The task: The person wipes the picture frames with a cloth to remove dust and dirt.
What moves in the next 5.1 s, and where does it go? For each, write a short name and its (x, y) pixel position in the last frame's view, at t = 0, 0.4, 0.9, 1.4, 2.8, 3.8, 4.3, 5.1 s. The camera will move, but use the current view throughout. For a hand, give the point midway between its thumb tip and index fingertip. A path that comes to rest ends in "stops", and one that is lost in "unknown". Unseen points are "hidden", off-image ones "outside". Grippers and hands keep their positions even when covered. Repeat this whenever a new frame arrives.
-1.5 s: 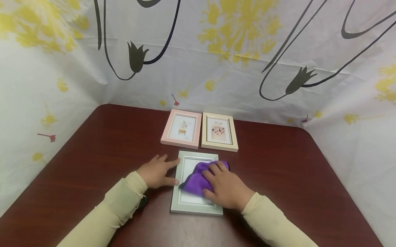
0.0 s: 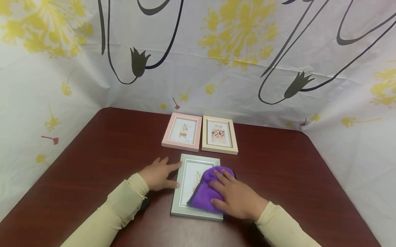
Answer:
purple cloth with black trim: (209, 189) (208, 183) (208, 182) (208, 183) (203, 176) (196, 185) (195, 200) (206, 216)
right hand: (213, 191) (210, 187) (211, 184) (211, 186) (202, 179) (194, 191) (191, 215) (206, 232)

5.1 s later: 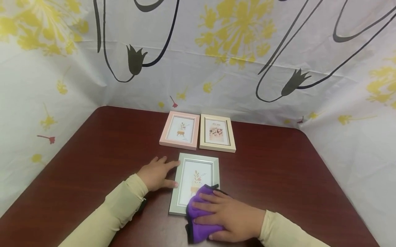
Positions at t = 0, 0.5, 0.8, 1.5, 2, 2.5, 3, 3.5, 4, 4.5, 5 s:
purple cloth with black trim: (204, 213) (196, 213) (208, 213) (215, 199) (214, 177) (205, 176) (202, 185) (210, 205) (211, 190) (209, 177) (204, 172)
right hand: (204, 229) (193, 229) (209, 228) (207, 200) (208, 170) (198, 172) (193, 188) (203, 209) (203, 188) (201, 174) (194, 176)

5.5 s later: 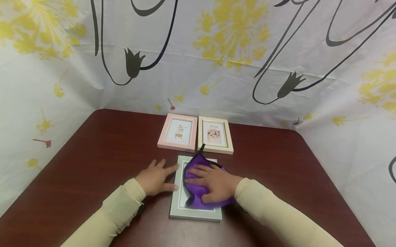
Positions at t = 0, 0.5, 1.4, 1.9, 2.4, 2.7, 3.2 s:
purple cloth with black trim: (205, 183) (215, 198) (271, 169) (272, 169) (272, 169) (272, 169) (275, 167)
pale green picture frame: (196, 187) (197, 188) (168, 181) (138, 173) (113, 165) (119, 154) (123, 147)
left hand: (182, 176) (183, 177) (155, 172) (123, 166) (92, 163) (99, 157) (102, 160)
right hand: (197, 189) (206, 200) (275, 154) (274, 155) (272, 155) (266, 155) (255, 155)

